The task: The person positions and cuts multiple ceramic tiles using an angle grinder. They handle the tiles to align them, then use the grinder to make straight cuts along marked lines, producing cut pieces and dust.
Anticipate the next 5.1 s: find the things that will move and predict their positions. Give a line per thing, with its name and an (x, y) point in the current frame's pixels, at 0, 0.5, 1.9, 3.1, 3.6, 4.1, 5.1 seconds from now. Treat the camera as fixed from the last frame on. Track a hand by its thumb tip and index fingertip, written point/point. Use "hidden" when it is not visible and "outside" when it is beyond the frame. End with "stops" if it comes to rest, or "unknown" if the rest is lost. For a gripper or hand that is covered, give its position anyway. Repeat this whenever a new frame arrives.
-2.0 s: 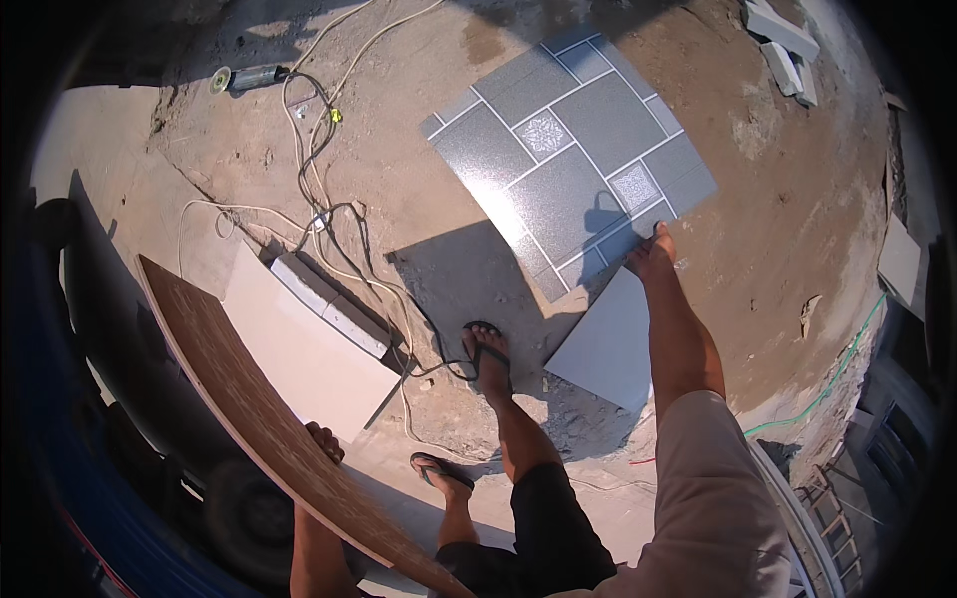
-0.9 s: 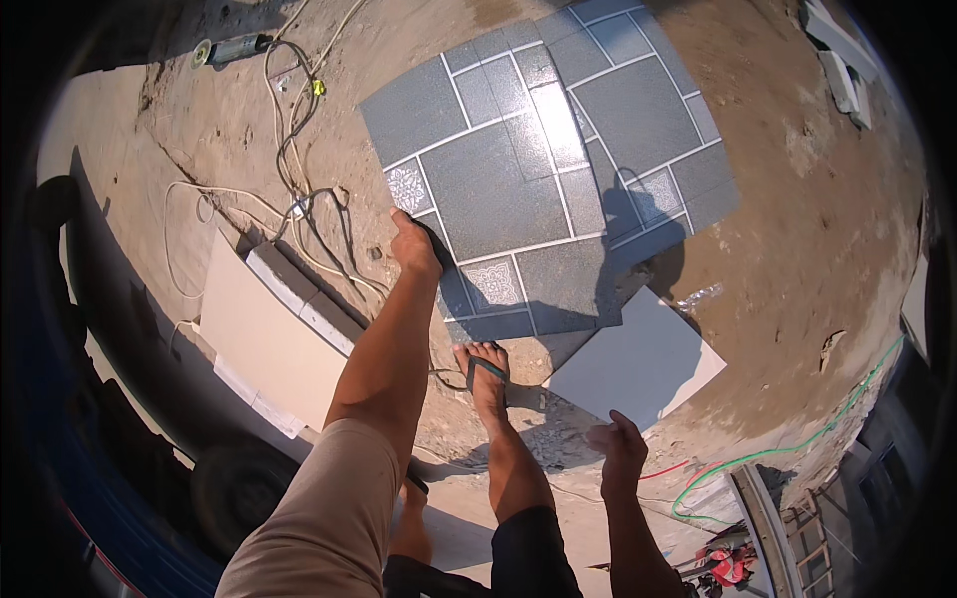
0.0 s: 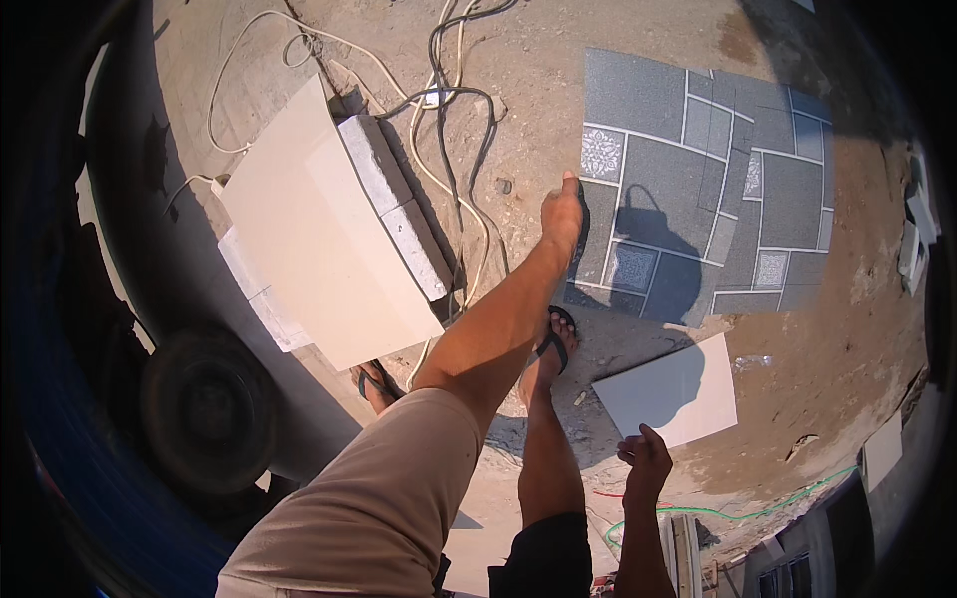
gray patterned tile: (661, 187) (655, 232) stops
large plain beige tile: (321, 239) (325, 230) (198, 503) hidden hidden hidden hidden
left hand: (577, 172)/(582, 200) (334, 334)/(330, 345) (126, 454)/(137, 434) outside unknown
right hand: (641, 436)/(640, 424) (477, 300)/(485, 301) (347, 589)/(339, 574) outside unknown

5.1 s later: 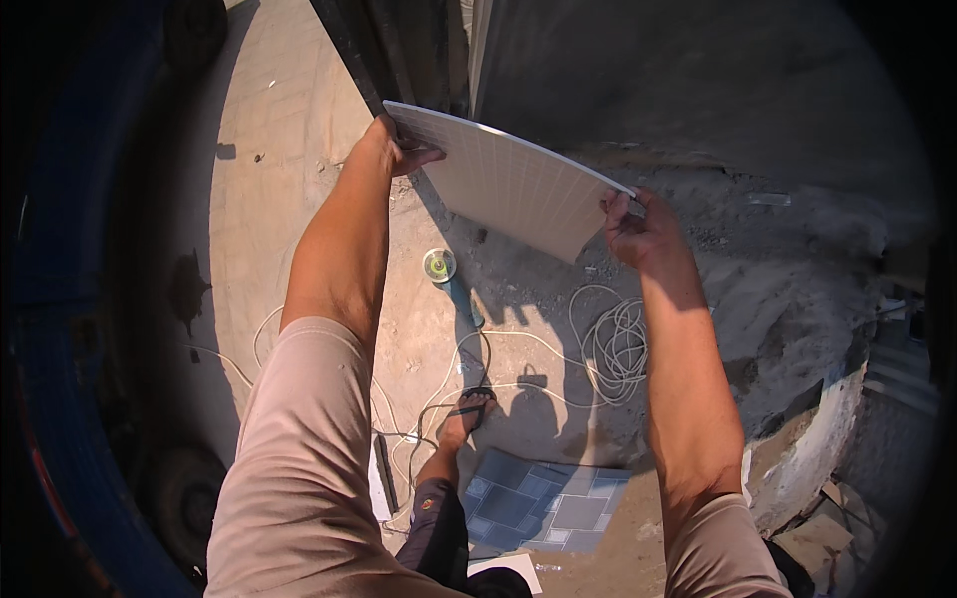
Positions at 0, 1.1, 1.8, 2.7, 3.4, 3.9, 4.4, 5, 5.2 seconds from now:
gray patterned tile: (511, 501) (511, 501) (511, 501) (511, 501) (501, 501) (504, 521) (426, 571) (340, 570) (338, 539)
large plain beige tile: (508, 187) (518, 265) stops
left hand: (403, 115)/(424, 136) (465, 526)/(453, 503) (375, 503)/(373, 499) outside outside outside (321, 579)/(319, 574) (290, 503)/(309, 510) (279, 493)/(294, 493)
right hand: (630, 186)/(609, 192) (518, 434)/(522, 434) (535, 558)/(534, 563) (484, 541)/(483, 537) (489, 529)/(489, 527) (500, 547)/(501, 545) outside/(475, 597) outside/(403, 596) (414, 561)/(416, 556)

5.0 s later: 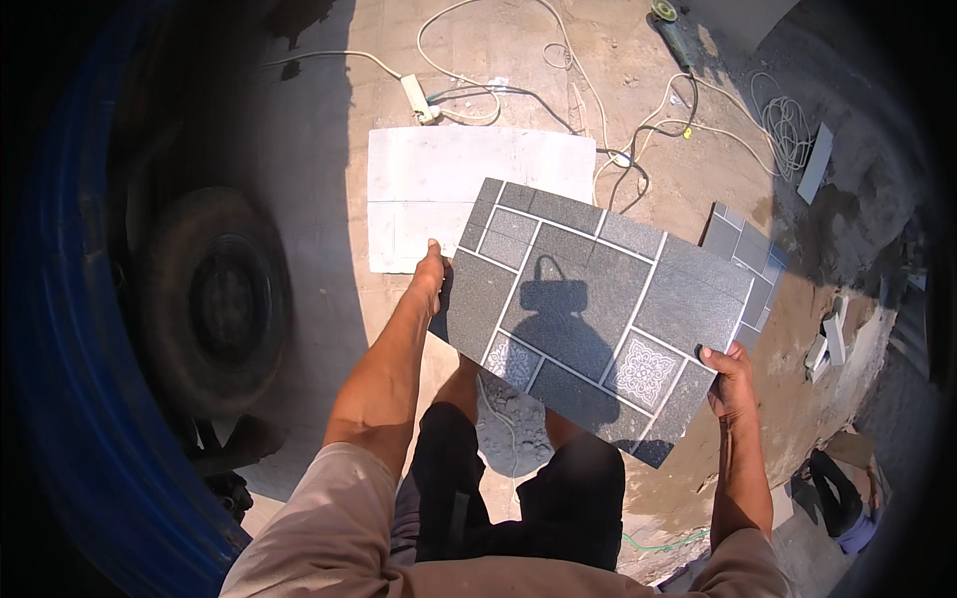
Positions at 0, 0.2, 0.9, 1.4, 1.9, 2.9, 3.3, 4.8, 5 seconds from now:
gray patterned tile: (583, 306) (547, 271) (549, 198) (561, 199) (568, 196) (560, 175) hidden (558, 199) (553, 210)
teal corded angle grinder: (671, 37) (671, 37) (671, 37) (671, 37) (671, 37) (671, 37) (671, 37) (755, 244) (784, 320)
left hand: (432, 237)/(455, 261) (411, 223)/(425, 240) (474, 268)/(475, 269) (556, 288)/(560, 286) (538, 192)/(539, 184) (482, 157)/(478, 139) unknown
right hand: (700, 349)/(698, 335) (669, 297)/(665, 293) (619, 125)/(623, 122) (587, 116)/(604, 103) (619, 169)/(621, 162) (657, 104)/(675, 99) (679, 101)/(681, 104) (768, 252)/(756, 243) (796, 324)/(789, 301)

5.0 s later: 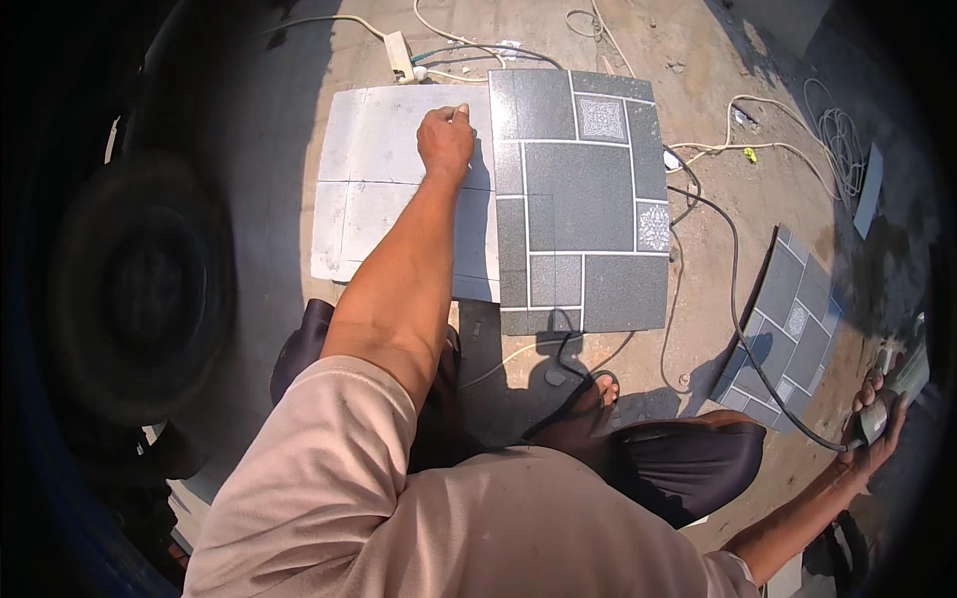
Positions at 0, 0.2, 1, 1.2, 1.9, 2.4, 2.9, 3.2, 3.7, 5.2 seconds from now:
teal corded angle grinder: (894, 389) (891, 383) (833, 252) (710, 226) (680, 204) (678, 209) (657, 187) (620, 152) (501, 102) (495, 98)
left hand: (462, 106)/(464, 118) (468, 159)/(466, 184) (516, 144)/(510, 154) (615, 193)/(609, 167) (635, 270)/(645, 241) (630, 263)/(633, 231) (608, 251)/(609, 217) (498, 235)/(489, 173) (507, 266)/(494, 200) unknown
right hand: (899, 394)/(890, 361) (907, 354)/(910, 346) (838, 240)/(822, 243) (714, 207)/(700, 203) (663, 193)/(654, 191) (659, 194)/(653, 194) (633, 183)/(630, 185) (579, 178)/(592, 187) (478, 143)/(505, 142) (473, 132)/(493, 134)

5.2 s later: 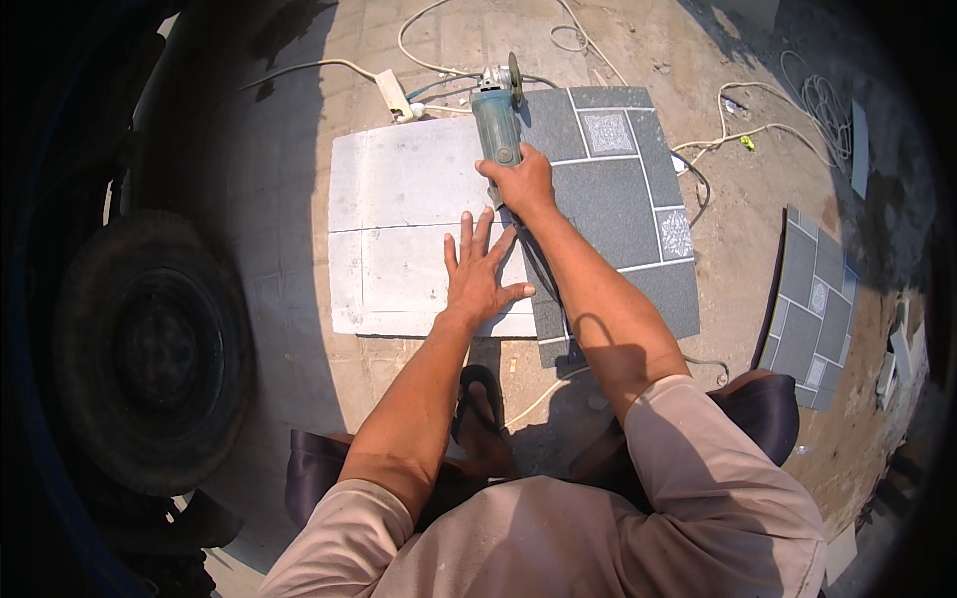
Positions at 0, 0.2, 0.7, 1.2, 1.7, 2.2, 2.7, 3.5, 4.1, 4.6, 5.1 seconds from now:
teal corded angle grinder: (498, 127) (498, 127) (498, 126) (498, 128) (500, 140) (504, 154) (508, 173) (515, 203) (520, 228) (524, 244) (526, 258)
right hand: (482, 165)/(502, 164) (484, 164)/(504, 163) (483, 165)/(503, 163) (484, 169)/(502, 168) (485, 184)/(507, 181) (492, 201)/(508, 199) (498, 220)/(515, 215) (501, 252)/(519, 245) (503, 281)/(524, 270) (508, 299)/(529, 286) (511, 310)/(532, 295)

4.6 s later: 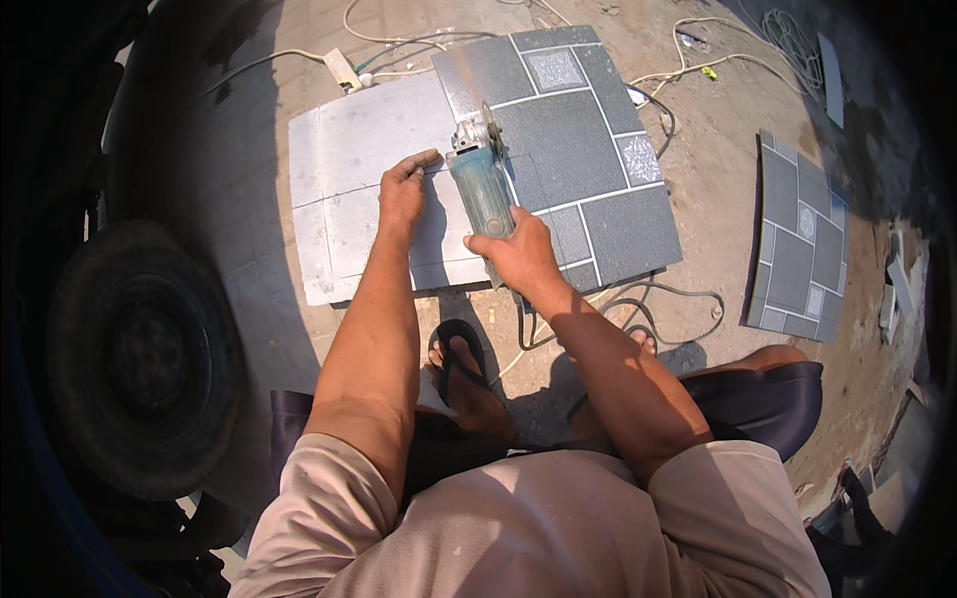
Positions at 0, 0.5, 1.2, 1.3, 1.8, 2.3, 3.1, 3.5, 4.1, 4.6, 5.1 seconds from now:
teal corded angle grinder: (480, 187) (483, 201) (490, 219) (492, 222) (497, 236) (501, 251) (507, 269) (510, 276) (515, 293) (523, 315) (526, 333)
left hand: (418, 173)/(433, 154) (418, 168)/(434, 152) (416, 168)/(432, 150) (416, 168)/(432, 151) (415, 166)/(430, 149) (406, 162)/(420, 146) (395, 161)/(406, 143) (392, 158)/(403, 141) (382, 149)/(391, 132) (376, 144)/(388, 126) (380, 142)/(390, 124)
right hand: (470, 243)/(492, 229) (475, 254)/(497, 239) (482, 276)/(505, 261) (485, 279)/(507, 262) (490, 293)/(513, 274) (493, 307)/(517, 288) (503, 325)/(524, 308) (501, 336)/(529, 309) (504, 351)/(534, 326) (509, 373)/(543, 345) (520, 390)/(547, 367)

